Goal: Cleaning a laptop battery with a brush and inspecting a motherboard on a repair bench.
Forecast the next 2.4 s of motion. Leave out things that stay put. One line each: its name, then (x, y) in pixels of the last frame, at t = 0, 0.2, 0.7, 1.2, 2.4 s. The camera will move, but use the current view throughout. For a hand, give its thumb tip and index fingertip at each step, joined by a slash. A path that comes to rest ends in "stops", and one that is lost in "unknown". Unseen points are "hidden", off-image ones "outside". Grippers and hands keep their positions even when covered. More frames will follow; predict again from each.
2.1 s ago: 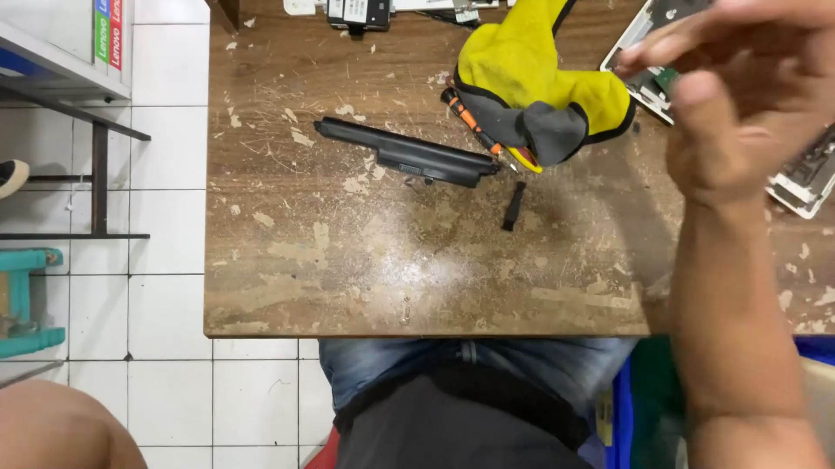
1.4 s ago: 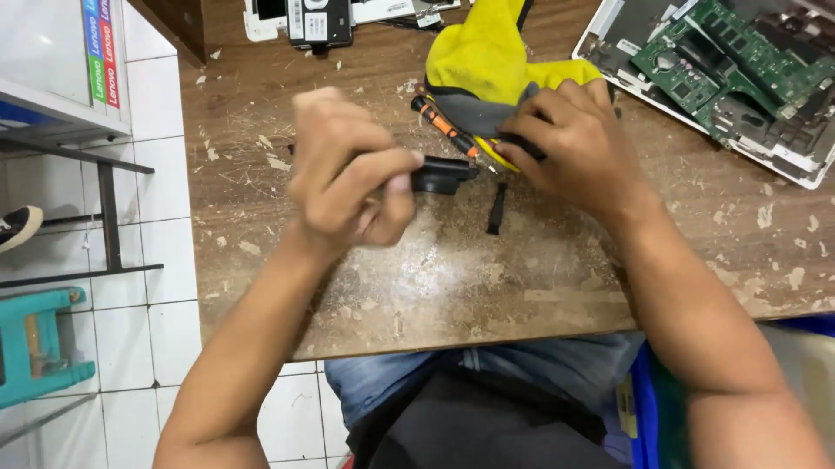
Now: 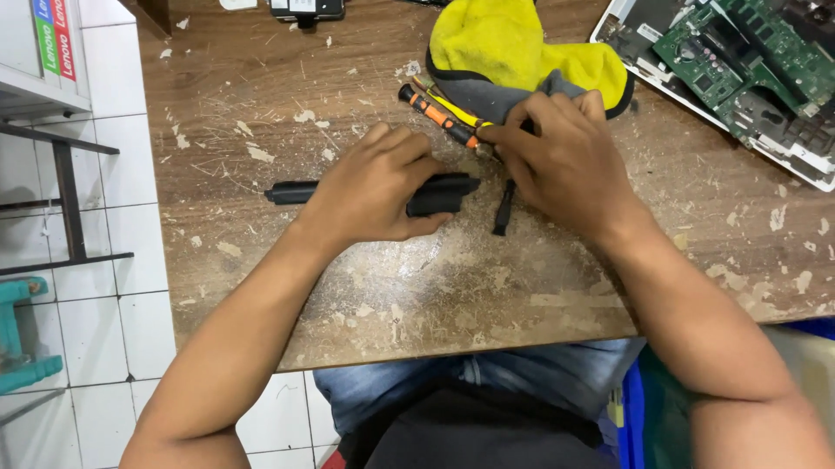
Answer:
orange and black screwdriver: (441, 117) (440, 119) (539, 145) (604, 160) (642, 115)
left hand: (446, 220)/(442, 174) (445, 220)/(439, 176) (448, 221)/(442, 174) (454, 220)/(454, 169) (456, 212)/(456, 162)
right hand: (503, 139)/(491, 136) (480, 149)/(486, 143) (526, 136)/(537, 127) (573, 155)/(559, 164) (632, 142)/(644, 101)

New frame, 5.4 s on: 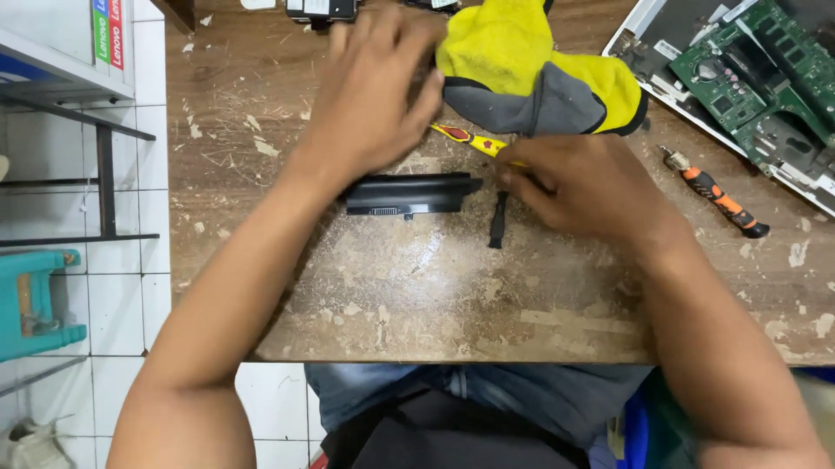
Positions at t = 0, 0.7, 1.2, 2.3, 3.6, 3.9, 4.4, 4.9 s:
small black brush: (498, 220) (504, 221) (509, 174) (505, 171) (505, 174) (505, 167) (506, 161) (501, 172)
yellow toothbrush: (467, 138) (432, 135) stops
right hand: (510, 165)/(511, 142) (519, 223)/(491, 204) (490, 191)/(485, 179) (479, 173)/(489, 172) (478, 184)/(490, 179) (479, 173)/(489, 169) (490, 169)/(486, 163) (477, 179)/(469, 170)

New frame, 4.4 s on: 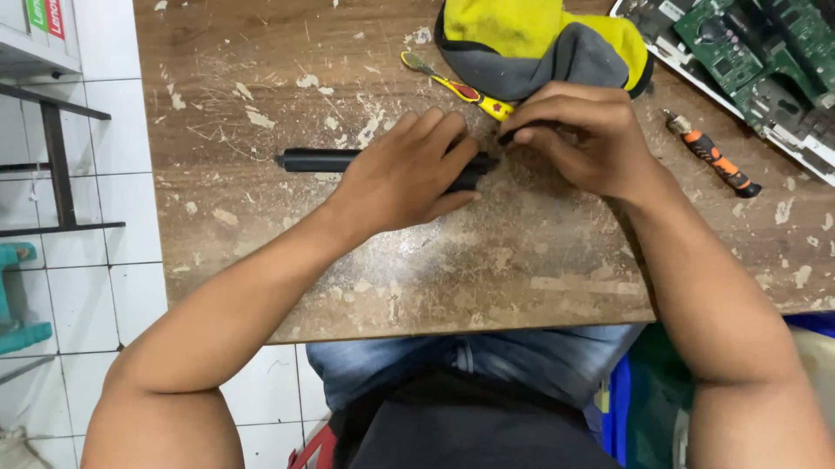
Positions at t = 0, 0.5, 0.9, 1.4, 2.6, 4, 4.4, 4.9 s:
small black brush: (526, 129) (522, 140) (520, 148) (520, 143) (516, 144) (525, 153) (521, 150) (535, 128)
right hand: (510, 138)/(506, 132) (497, 149)/(489, 140) (494, 153)/(497, 143) (494, 148)/(497, 141) (493, 155)/(496, 148) (496, 164)/(498, 159) (495, 169)/(497, 165) (506, 136)/(508, 132)

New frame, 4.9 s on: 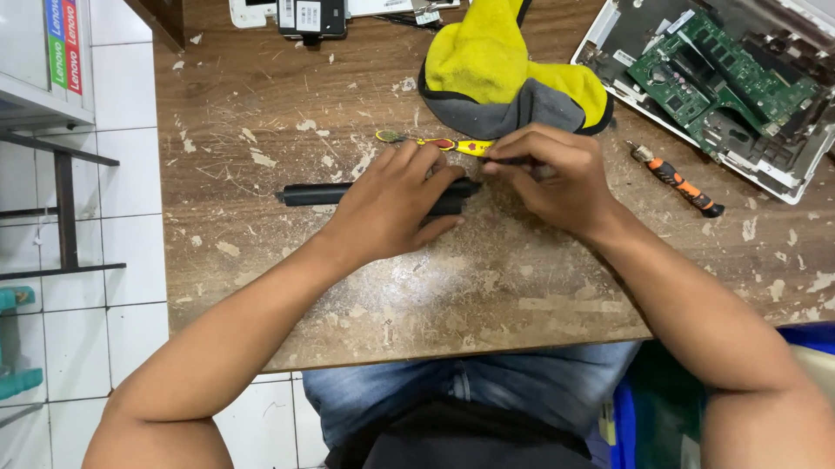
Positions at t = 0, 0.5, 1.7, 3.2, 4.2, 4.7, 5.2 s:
black laptop battery: (378, 195) (403, 210) (378, 209) stops
small black brush: (510, 160) (537, 160) (499, 188) (500, 193) (501, 183) stops
left hand: (459, 222)/(453, 173) (447, 235)/(448, 181) (438, 235)/(444, 188) (432, 232)/(445, 193) stops
right hand: (486, 168)/(487, 164) (528, 155)/(516, 153) (481, 186)/(478, 191) (471, 194)/(464, 190) (477, 193)/(469, 193) (473, 191)/(463, 188) (473, 189)/(462, 187)

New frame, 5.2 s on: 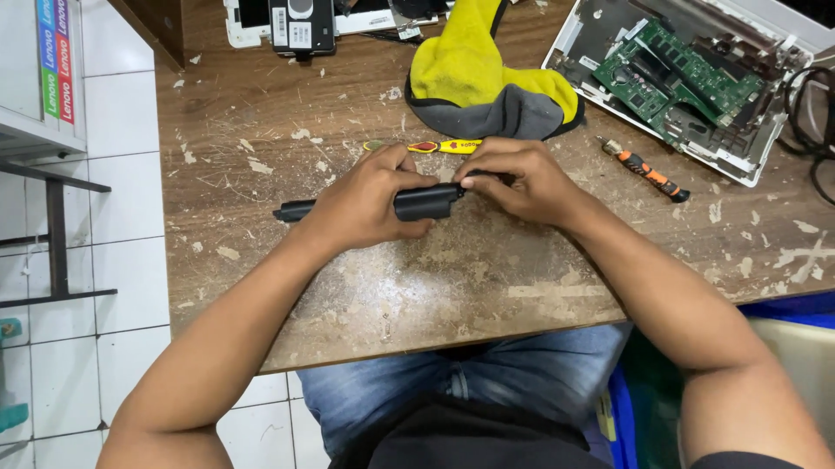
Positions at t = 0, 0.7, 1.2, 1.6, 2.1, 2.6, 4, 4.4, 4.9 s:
black laptop battery: (369, 205) (370, 206) (370, 205) (381, 197) (379, 197) (377, 198) (395, 209) stops
small black brush: (487, 176) (482, 192) (493, 187) (489, 194) (488, 185) (482, 191) (462, 194) (454, 189) (454, 189)
left hand: (422, 228)/(433, 187) (420, 229)/(433, 187) (423, 229)/(432, 188) (434, 216)/(434, 169) (437, 208)/(430, 165) (439, 206)/(431, 164) (408, 156)/(435, 153) (415, 158)/(436, 147) (417, 161)/(439, 142)
right hand: (459, 183)/(449, 180) (455, 202)/(451, 203) (471, 201)/(472, 199) (469, 196)/(470, 190) (469, 184)/(469, 181) (464, 190)/(461, 191) (459, 197)/(452, 197) (544, 103)/(567, 87) (521, 130)/(528, 115)

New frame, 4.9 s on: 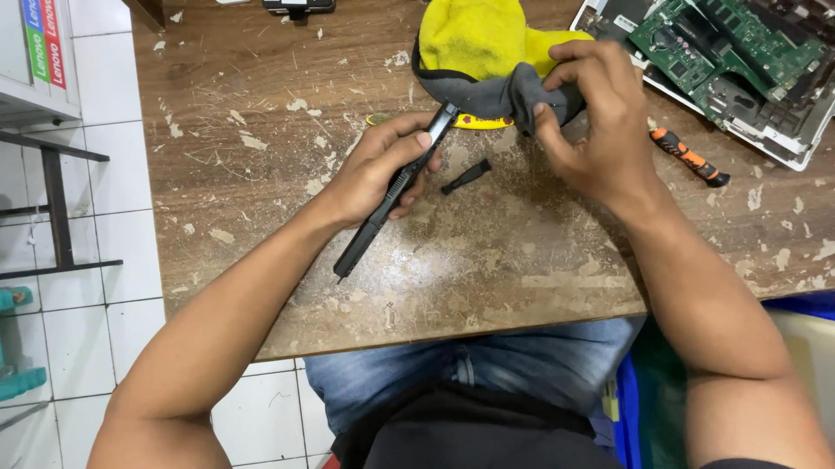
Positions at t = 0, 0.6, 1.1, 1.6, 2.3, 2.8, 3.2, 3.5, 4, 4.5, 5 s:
black laptop battery: (397, 191) (383, 195) (382, 169) (370, 136) (315, 81) (316, 88) (290, 56) (284, 31) (291, 22) (290, 13) (290, 6)
yellow and grey cloth: (498, 65) (512, 52) stops
left hand: (425, 140)/(450, 117) (445, 216)/(428, 153) (445, 214)/(435, 166) (446, 233)/(456, 226) (436, 186)/(429, 210) (434, 179)/(427, 199) (433, 182)/(429, 198) (417, 177)/(416, 206) (424, 173)/(420, 194) (423, 175)/(423, 183) (422, 175)/(425, 180)
right hand: (543, 105)/(553, 88) (443, 219)/(463, 184) (441, 224)/(441, 174) (413, 168)/(434, 167) (377, 121)/(338, 73) (376, 119)/(334, 70) (340, 91)/(323, 44) (339, 67)/(313, 15) (345, 49)/outside (346, 35)/outside (342, 23)/outside

